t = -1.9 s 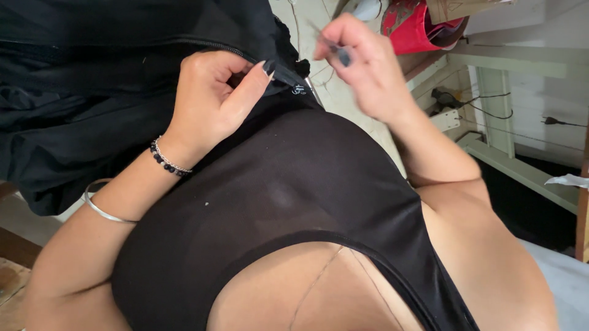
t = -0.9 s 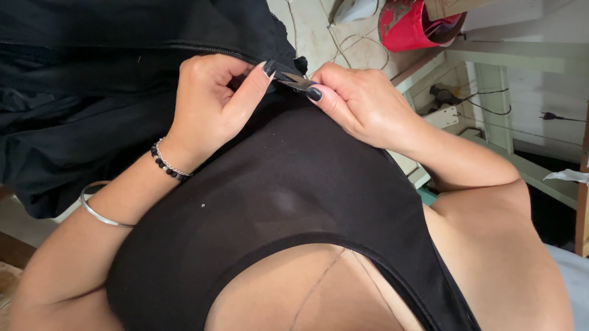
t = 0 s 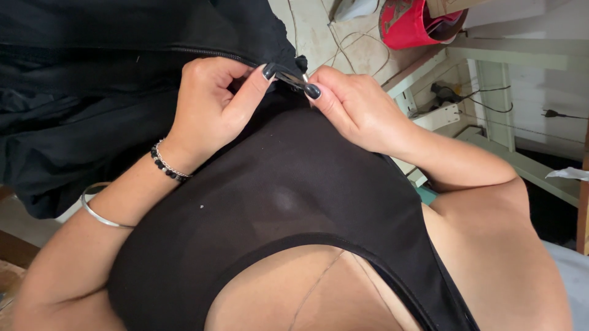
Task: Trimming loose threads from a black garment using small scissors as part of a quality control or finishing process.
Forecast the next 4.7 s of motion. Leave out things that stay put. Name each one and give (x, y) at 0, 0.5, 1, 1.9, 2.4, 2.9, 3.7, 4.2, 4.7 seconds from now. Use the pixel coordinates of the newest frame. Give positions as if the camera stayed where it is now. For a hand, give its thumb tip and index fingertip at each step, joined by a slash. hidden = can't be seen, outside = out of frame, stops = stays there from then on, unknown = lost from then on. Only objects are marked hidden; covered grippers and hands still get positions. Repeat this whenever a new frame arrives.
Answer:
small blue thread snips: (306, 85) (302, 82) (333, 78) (304, 66) (306, 64) (309, 60) (304, 87) (303, 84) (301, 83)
left hand: (270, 67)/(244, 107) (271, 73)/(262, 98) (272, 80)/(265, 92) (269, 80)/(254, 96) (276, 77)/(258, 97) (271, 68)/(259, 96) (273, 67)/(266, 96) (275, 71)/(261, 102) (275, 82)/(275, 84)
right hand: (313, 91)/(313, 99) (309, 84)/(319, 103) (314, 92)/(329, 92) (290, 70)/(289, 61) (288, 71)/(287, 62) (291, 68)/(291, 61) (311, 93)/(315, 96) (310, 90)/(312, 102) (306, 85)/(319, 108)

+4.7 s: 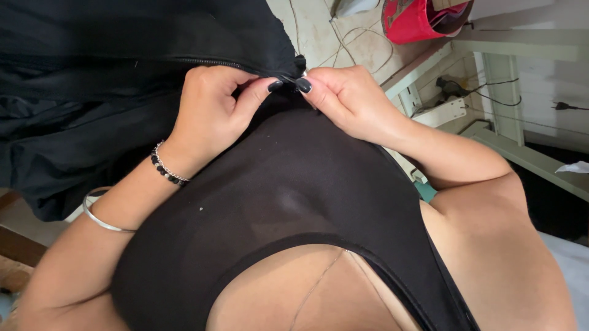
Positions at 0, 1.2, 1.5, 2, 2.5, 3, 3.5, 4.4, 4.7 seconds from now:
small blue thread snips: (298, 82) (297, 70) (298, 60) (304, 55) (308, 59) (316, 48) (312, 84) stops
left hand: (272, 82)/(272, 83) (268, 74)/(252, 87) (267, 77)/(249, 91) (271, 78)/(256, 91) (275, 73)/(260, 88) (274, 61)/(232, 100) (274, 63)/(232, 102) (277, 72)/(256, 105) (277, 72)/(270, 90)
right hand: (303, 84)/(317, 107) (281, 72)/(276, 58) (291, 70)/(283, 58) (283, 62)/(284, 61) (289, 64)/(292, 56) (297, 59)/(305, 51) (323, 91)/(321, 89) (316, 89)/(316, 97) (318, 85)/(318, 96)

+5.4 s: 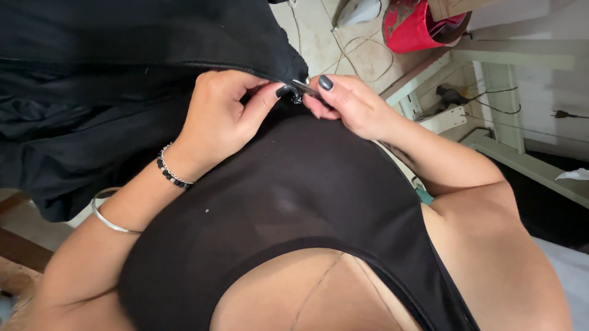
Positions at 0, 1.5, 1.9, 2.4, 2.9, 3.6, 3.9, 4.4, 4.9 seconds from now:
small blue thread snips: (311, 90) (345, 78) (305, 76) (306, 55) (303, 65) (310, 57) (336, 48) (313, 88) (314, 87)
left hand: (281, 82)/(277, 94) (278, 80)/(281, 95) (274, 84)/(264, 93) (275, 81)/(268, 89) (278, 82)/(259, 99) (281, 71)/(265, 96) (278, 67)/(252, 101) (281, 69)/(259, 105) (286, 78)/(280, 93)
right hand: (319, 79)/(313, 116) (315, 99)/(336, 86) (295, 74)/(286, 63) (290, 61)/(290, 66) (295, 69)/(291, 62) (296, 64)/(293, 66) (331, 53)/(318, 52) (323, 95)/(320, 91) (323, 92)/(320, 88)

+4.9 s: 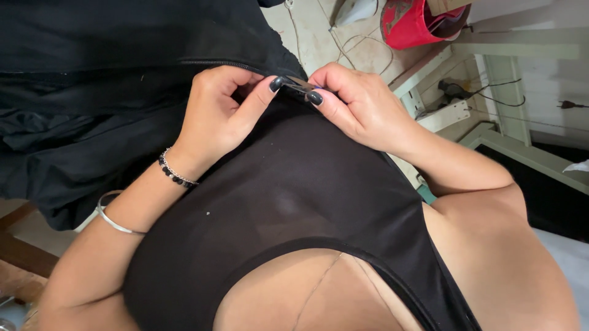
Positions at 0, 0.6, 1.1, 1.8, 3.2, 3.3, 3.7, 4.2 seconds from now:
small blue thread snips: (307, 89) (305, 86) (330, 84) (299, 68) (295, 70) (297, 69) (299, 64) (302, 62)
black zippered garment: (144, 87) (143, 89) (140, 88) (139, 86) (132, 79) stops
left hand: (278, 81)/(274, 96) (277, 86)/(277, 95) (274, 84)/(273, 92) (269, 82)/(255, 101) (256, 60)/(244, 72) (263, 66)/(248, 74) (265, 74)/(264, 86) (264, 78)/(262, 88)
right hand: (316, 94)/(314, 89) (310, 89)/(314, 94) (309, 101)/(323, 88) (291, 73)/(288, 64) (280, 81)/(279, 67) (288, 80)/(280, 66) (279, 72)/(282, 61) (280, 70)/(287, 69)

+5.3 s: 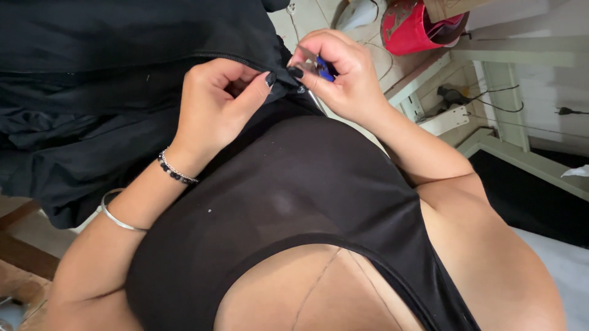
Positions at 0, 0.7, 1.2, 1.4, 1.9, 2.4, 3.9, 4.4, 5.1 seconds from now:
small blue thread snips: (318, 64) (314, 66) (312, 68) (311, 68) (316, 64) (338, 77) (304, 90) (301, 89) (322, 71)
left hand: (271, 78)/(267, 89) (274, 83)/(265, 98) (285, 83)/(266, 96) (279, 84)/(265, 99) (273, 75)/(237, 110) (274, 74)/(235, 109) (277, 76)/(255, 114) (276, 78)/(258, 112) (282, 86)/(274, 97)
right hand: (293, 67)/(296, 63) (289, 69)/(291, 72) (286, 73)/(287, 73) (287, 73)/(289, 76) (292, 73)/(295, 70) (333, 85)/(327, 71) (312, 98)/(315, 102) (307, 93)/(314, 103) (295, 85)/(305, 67)

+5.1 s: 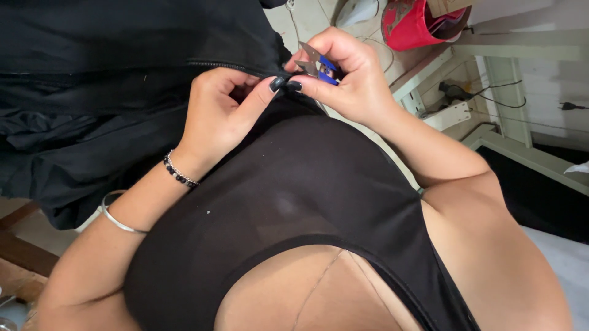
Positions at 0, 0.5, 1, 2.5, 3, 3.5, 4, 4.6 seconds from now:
small blue thread snips: (319, 67) (319, 65) (326, 44) (309, 93) (305, 88) (302, 88) (328, 83) (300, 74)
left hand: (279, 83)/(271, 94) (275, 80)/(256, 104) (278, 84)/(267, 97) (277, 72)/(243, 114) (279, 75)/(250, 115) (276, 76)/(246, 116) (276, 77)/(257, 106) (270, 80)/(259, 94)
right hand: (291, 81)/(301, 63) (291, 67)/(316, 66) (291, 65)/(318, 47) (310, 106)/(315, 102) (308, 99)/(316, 103) (307, 98)/(310, 102) (307, 98)/(314, 86) (286, 73)/(287, 62)

